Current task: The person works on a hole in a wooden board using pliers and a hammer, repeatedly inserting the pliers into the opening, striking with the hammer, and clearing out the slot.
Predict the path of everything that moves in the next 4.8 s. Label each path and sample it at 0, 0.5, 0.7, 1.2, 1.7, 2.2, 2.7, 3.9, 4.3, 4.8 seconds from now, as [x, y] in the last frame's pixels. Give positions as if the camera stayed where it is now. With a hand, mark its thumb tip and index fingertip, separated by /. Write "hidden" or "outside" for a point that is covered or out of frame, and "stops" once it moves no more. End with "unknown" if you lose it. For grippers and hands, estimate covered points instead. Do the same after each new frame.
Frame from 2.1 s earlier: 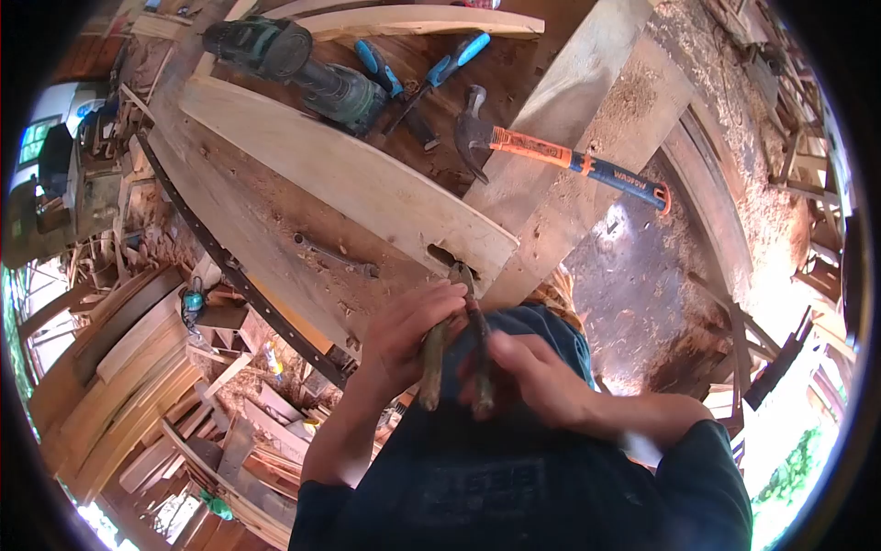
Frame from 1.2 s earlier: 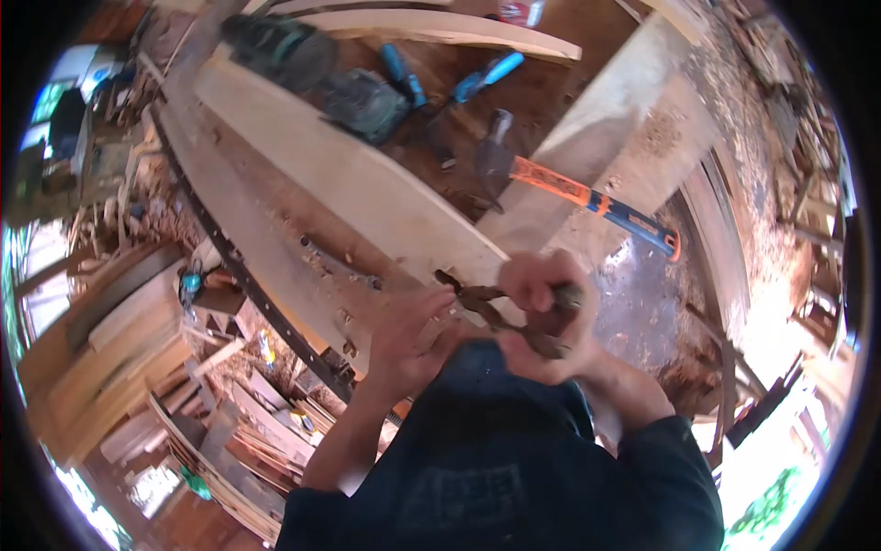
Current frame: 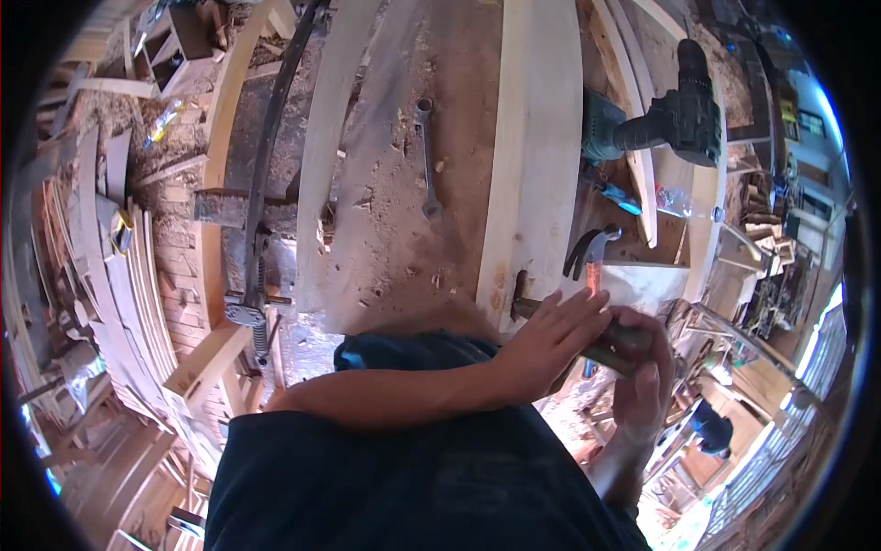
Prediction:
rusty metal pliers: [592, 339] [583, 349] [590, 343] [588, 360] [564, 365] [556, 352] [558, 354] [549, 345] [579, 338] [571, 351]
left hand: [570, 353]/[606, 310] [568, 375]/[597, 348] [595, 354]/[619, 319] [572, 356]/[581, 344] [566, 335]/[589, 305] [557, 172]/[542, 112] [557, 176]/[544, 115] [558, 176]/[546, 112] [551, 172]/[541, 116] [549, 207]/[549, 165]
right hand: [655, 369]/[629, 315] [648, 361]/[624, 344] [646, 347]/[634, 345] [585, 396]/[611, 376] [556, 395]/[557, 391] [567, 387]/[569, 391] [569, 389]/[572, 386] [563, 386]/[567, 374] [580, 384]/[581, 374] [562, 398]/[555, 397]

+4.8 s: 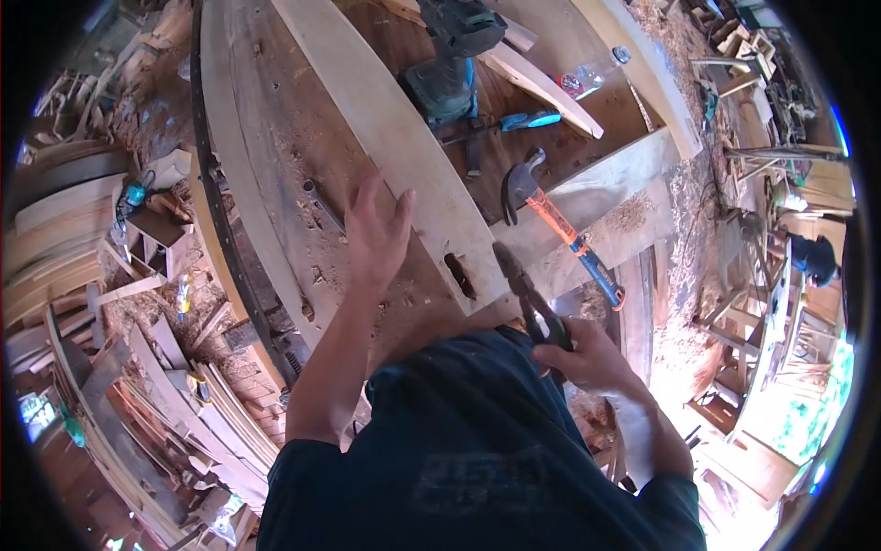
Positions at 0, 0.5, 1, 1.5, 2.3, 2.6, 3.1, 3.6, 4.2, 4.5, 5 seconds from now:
rusty metal pliers: [529, 298] [500, 318] [484, 294] [465, 283] [466, 312] [473, 315] [487, 315] [497, 322] [491, 318] [486, 310] [476, 321]
left hand: [412, 195]/[388, 166] [430, 268]/[431, 248] [490, 265]/[512, 238] [474, 263]/[483, 226] [491, 327]/[475, 271] [486, 313]/[501, 333] [476, 326]/[469, 334] [408, 106]/[342, 81] [416, 108]/[347, 80] [410, 106]/[343, 81] [416, 106]/[349, 76]
right hand: [539, 349]/[542, 349] [527, 368]/[525, 363] [487, 262]/[495, 261] [434, 225]/[455, 221] [503, 376]/[494, 318] [500, 349]/[505, 313] [505, 373]/[502, 364] [497, 378]/[497, 356] [493, 372]/[502, 346] [490, 365]/[498, 347] [479, 375]/[485, 328]

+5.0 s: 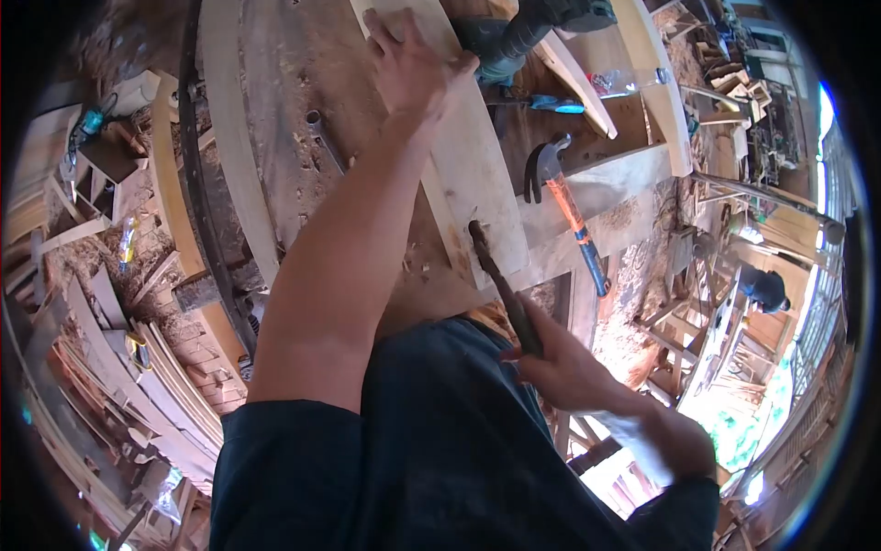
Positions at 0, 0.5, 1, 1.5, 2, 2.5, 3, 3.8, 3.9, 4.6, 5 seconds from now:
rusty metal pliers: [508, 299] [494, 288] [530, 304] [542, 291] [550, 280] [547, 279] [554, 292] [639, 308] [618, 313] [654, 201] [673, 208]
metal wrench: [333, 153] [333, 153] [333, 153] [333, 153] [333, 153] [333, 153] [333, 153] [333, 153] [333, 153] [333, 187] [389, 200]
left hand: [469, 58]/[405, 4] [471, 59]/[408, 8] [473, 60]/[407, 9] [466, 58]/[410, 3] [461, 57]/[407, 13] [470, 58]/[413, 13] [469, 62]/[430, 26] [388, 213]/[375, 199] [383, 218]/[372, 200] [381, 225]/[355, 195] [477, 233]/[469, 193]
right hand: [513, 357]/[512, 307] [476, 339]/[482, 328] [527, 364]/[505, 351] [531, 345]/[505, 346] [540, 333]/[504, 354] [531, 345]/[508, 358] [533, 342]/[482, 357] [546, 332]/[549, 286] [537, 333]/[539, 290] [601, 197]/[616, 176] [588, 235]/[603, 217]

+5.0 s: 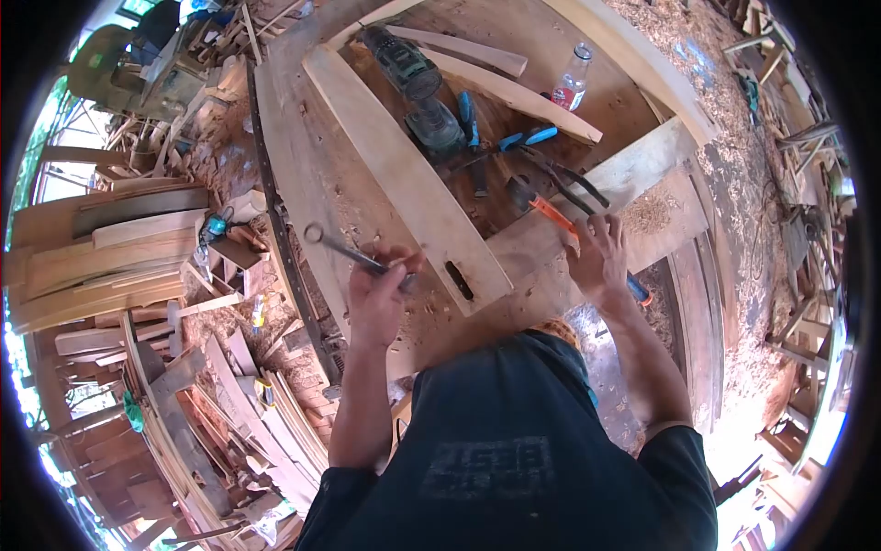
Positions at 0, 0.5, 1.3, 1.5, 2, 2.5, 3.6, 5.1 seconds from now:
claw hammer with orange and black handle: [570, 231] [561, 241] [527, 289] [517, 297] [522, 299] [515, 325] [535, 351] [560, 262]
metal wrench: [359, 258] [423, 274] [424, 292] [427, 292] [434, 293] [441, 294] hidden [421, 263]
left hand: [395, 264]/[387, 242] [416, 252]/[434, 245] [451, 273]/[451, 270] [452, 279]/[447, 281] [468, 273]/[464, 293] [477, 281]/[468, 301] [485, 288]/[478, 301] [419, 217]/[431, 252]
right hand: [572, 246]/[579, 223] [565, 253]/[565, 237] [534, 310]/[533, 279] [514, 316]/[519, 291] [526, 306]/[528, 289] [529, 321]/[526, 301] [540, 348]/[536, 332] [557, 278]/[569, 266]

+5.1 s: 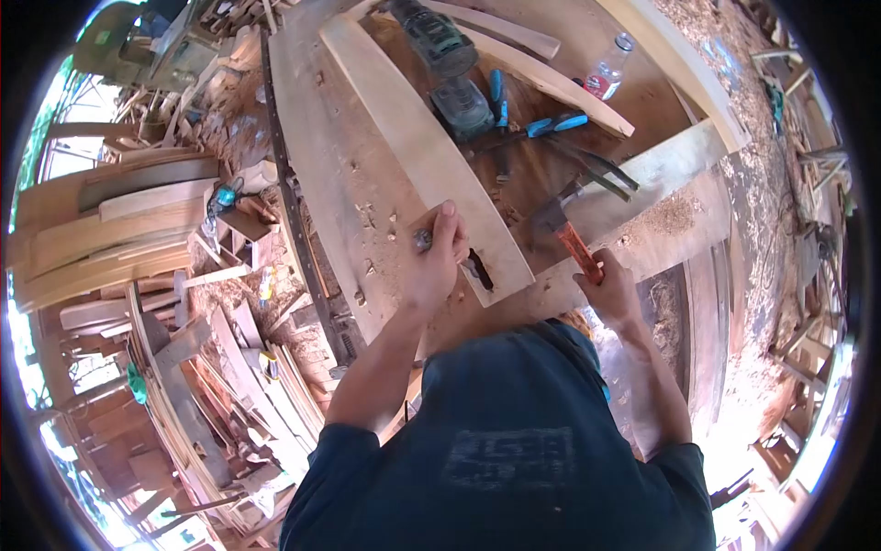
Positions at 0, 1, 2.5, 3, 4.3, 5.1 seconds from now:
rusty metal pliers: [592, 167] [592, 167] [481, 244] [477, 254] [472, 248] [473, 245]
claw hammer with orange and black handle: [582, 256] [579, 239] stops
metal wrench: [443, 251] [436, 240] [406, 227] stops
left hand: [445, 203]/[455, 241] [423, 192]/[434, 221] [477, 243]/[482, 227] [464, 241]/[470, 231] [456, 232]/[462, 227] [457, 229]/[465, 218]
right hand: [580, 274]/[592, 263] [577, 249]/[588, 236] [460, 257]/[458, 232] [455, 268]/[449, 249] [446, 268]/[428, 243] [438, 252]/[425, 198]

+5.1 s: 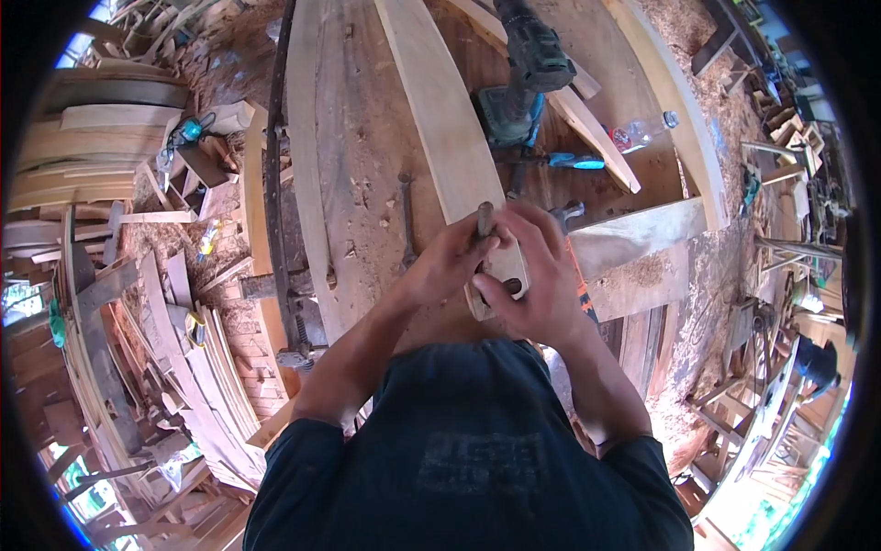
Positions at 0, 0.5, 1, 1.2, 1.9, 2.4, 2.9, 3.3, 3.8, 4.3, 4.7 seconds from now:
rusty metal pliers: [491, 259] [470, 229] [498, 296] [487, 278] [472, 295] [475, 294] [476, 313] [480, 297] [471, 315] [473, 276] [469, 318]
left hand: [495, 242]/[502, 232] [446, 110]/[423, 84] [474, 103]/[415, 70] [474, 99]/[413, 64] [470, 91]/[417, 54] [466, 93]/[431, 53] [467, 91]/[433, 51] stops
right hand: [489, 266]/[506, 209] [456, 220]/[458, 188] [475, 292]/[477, 278] [463, 282]/[469, 272] [462, 343]/[468, 322] [463, 332]/[479, 339] [467, 339]/[485, 336] [474, 337]/[481, 330] [453, 352]/[479, 343] [453, 309]/[459, 329] [461, 357]/[468, 337]

